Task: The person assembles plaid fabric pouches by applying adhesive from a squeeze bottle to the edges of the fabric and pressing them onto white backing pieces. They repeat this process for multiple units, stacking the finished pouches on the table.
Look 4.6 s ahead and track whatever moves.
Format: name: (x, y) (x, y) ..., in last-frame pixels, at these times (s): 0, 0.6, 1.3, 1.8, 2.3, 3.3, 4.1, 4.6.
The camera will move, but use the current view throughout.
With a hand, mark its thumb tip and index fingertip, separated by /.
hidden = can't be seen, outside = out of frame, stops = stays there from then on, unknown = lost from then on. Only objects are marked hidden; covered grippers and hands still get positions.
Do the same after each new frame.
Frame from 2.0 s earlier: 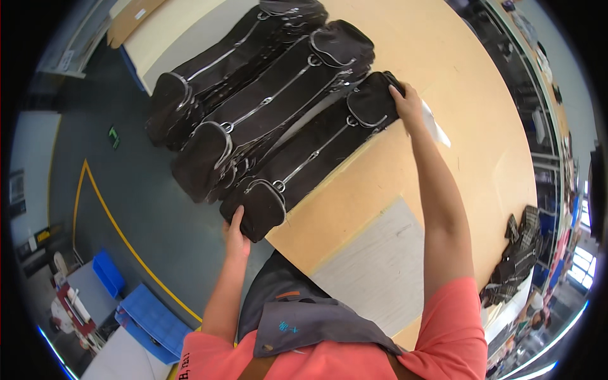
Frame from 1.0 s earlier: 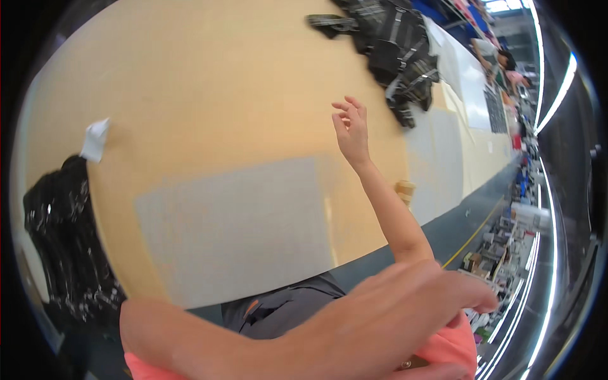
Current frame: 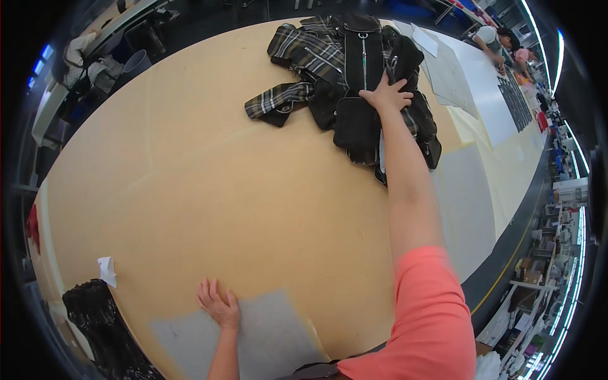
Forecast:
plaid pouch panel with white-lined ends: hidden hidden (259, 150) (245, 217) (232, 223) outside (266, 342) (270, 350)
plaid pouch panel with white-lined ends: hidden hidden (227, 186) (200, 236) stops
plaid pouch panel with white-lined ends: hidden hidden (234, 155) (222, 210) stops
left hand: (228, 293)/(213, 282) (230, 290)/(216, 279) (230, 288)/(216, 277) (233, 289)/(219, 277) (238, 281)/(219, 269) outside/(207, 369) (235, 366)/(225, 359) (202, 359)/(210, 355)
right hand: (363, 93)/(386, 71) (407, 92)/(420, 80) (251, 193)/(237, 187) (269, 233)/(260, 216) (260, 223)/(261, 218) outside (341, 321)/(349, 311) (354, 331)/(356, 324)

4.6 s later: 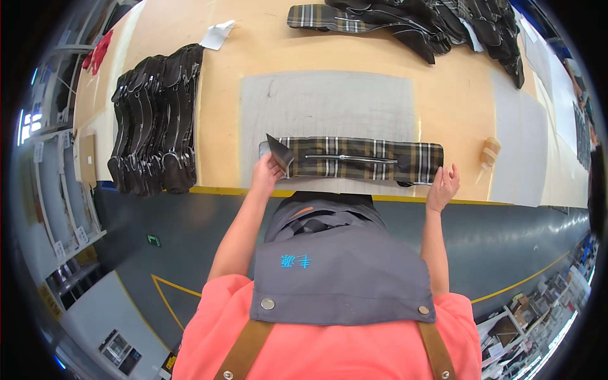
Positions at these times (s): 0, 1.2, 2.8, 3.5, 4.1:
plaid pouch panel with white-lined ends: (347, 21) (347, 21) (336, 115) (337, 118) (347, 119)
left hand: (268, 150)/(276, 153) (349, 171)/(342, 151) (283, 123)/(284, 122) (270, 126)/(255, 112) (266, 127)/(261, 123)
right hand: (440, 170)/(442, 166) (381, 132)/(384, 126) (421, 132)/(414, 123) (369, 125)/(368, 104) (421, 125)/(423, 129)

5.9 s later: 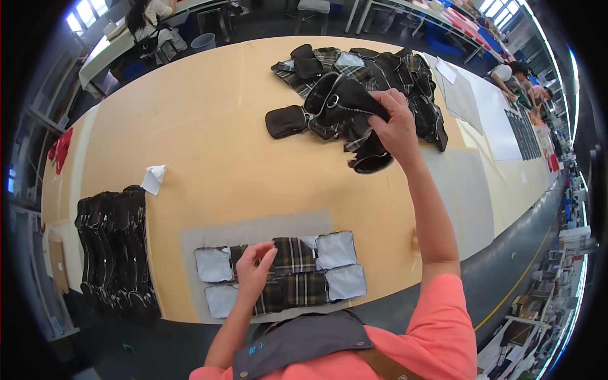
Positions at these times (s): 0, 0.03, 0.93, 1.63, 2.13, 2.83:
plaid pouch panel with white-lined ends: (353, 109) (355, 111) (225, 260) (269, 212) (278, 217) (280, 217)
left hand: (273, 253)/(270, 247) (279, 248)/(277, 242) (188, 255)/(213, 235) (222, 215)/(231, 210) (223, 230)/(210, 220) (226, 221)/(220, 220)
right hand: (375, 116)/(372, 99) (377, 119)/(372, 98) (310, 242)/(309, 234) (342, 196)/(343, 192) (355, 202)/(363, 189) (325, 206)/(330, 204)

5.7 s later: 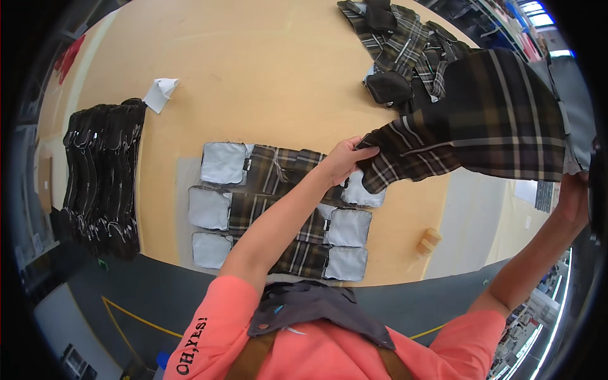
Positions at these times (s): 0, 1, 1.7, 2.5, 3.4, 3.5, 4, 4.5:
plaid pouch panel with white-lined ends: (475, 123) (295, 127) (308, 132) stops
plaid pouch panel with white-lined ends: hidden (398, 73) (398, 73) (473, 32) (367, 103) (347, 88) (300, 87) (308, 88)
left hand: (374, 149)/(374, 135) (222, 111)/(218, 107) (312, 134)/(309, 123) (295, 146)/(293, 139) (271, 80)/(284, 77) (246, 68)/(259, 64) (228, 92)/(216, 82) (229, 91)/(227, 86)

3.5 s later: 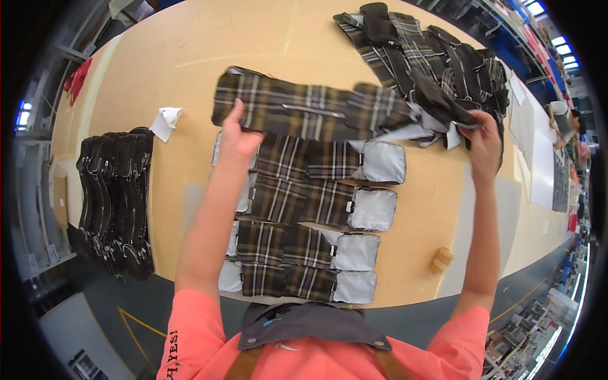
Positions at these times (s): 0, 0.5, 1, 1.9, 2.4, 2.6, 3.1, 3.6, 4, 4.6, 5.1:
plaid pouch panel with white-lined ends: (342, 111) (299, 109) (307, 110) (306, 109) (312, 111) stops
glue squeeze bottle: (441, 260) (441, 260) (441, 260) (441, 260) (441, 260) (441, 260) (458, 218) (412, 122) (400, 112) (394, 111) (392, 115)
left hand: (240, 98)/(253, 92) (229, 119)/(216, 110) (231, 118)/(228, 113) (315, 123)/(313, 105) (331, 129)/(327, 115) (342, 130)/(341, 110) (340, 132)/(343, 117) stops
right hand: (474, 124)/(471, 113) (367, 115)/(374, 98) (397, 110)/(400, 102) (337, 114)/(337, 108) (431, 196)/(438, 185) (444, 254)/(463, 249) (467, 223)/(464, 210) (424, 127)/(418, 122) (407, 119)/(418, 111) (395, 122)/(413, 110) (391, 126)/(411, 111)

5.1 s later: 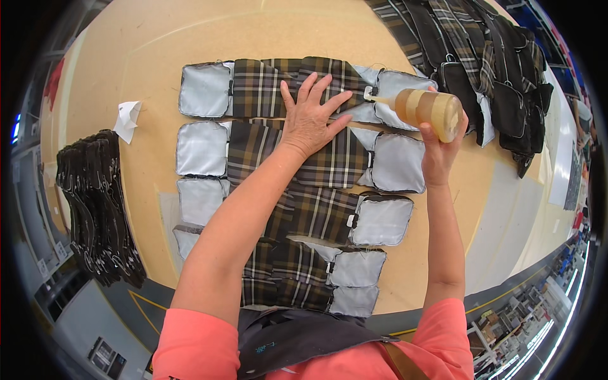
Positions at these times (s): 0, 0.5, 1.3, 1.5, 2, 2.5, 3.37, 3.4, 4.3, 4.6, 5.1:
glue squeeze bottle: (427, 110) (427, 106) (482, 193) (450, 198) (429, 187) (429, 188) (419, 269) (416, 268) (402, 267) (431, 258) (379, 297)
left hand: (349, 119)/(349, 96) (349, 118)/(349, 95) (365, 186)/(372, 166) (355, 189)/(361, 169) (349, 184)/(351, 169) unknown
right hand: (420, 120)/(448, 98) (422, 116)/(449, 95) (496, 201)/(485, 173) (460, 203)/(460, 175) (431, 194)/(443, 168) (426, 192)/(445, 167) (422, 266)/(438, 236) (414, 263)/(434, 234) (397, 260)/(424, 234) (450, 250)/(433, 226) (379, 299)/(401, 268)

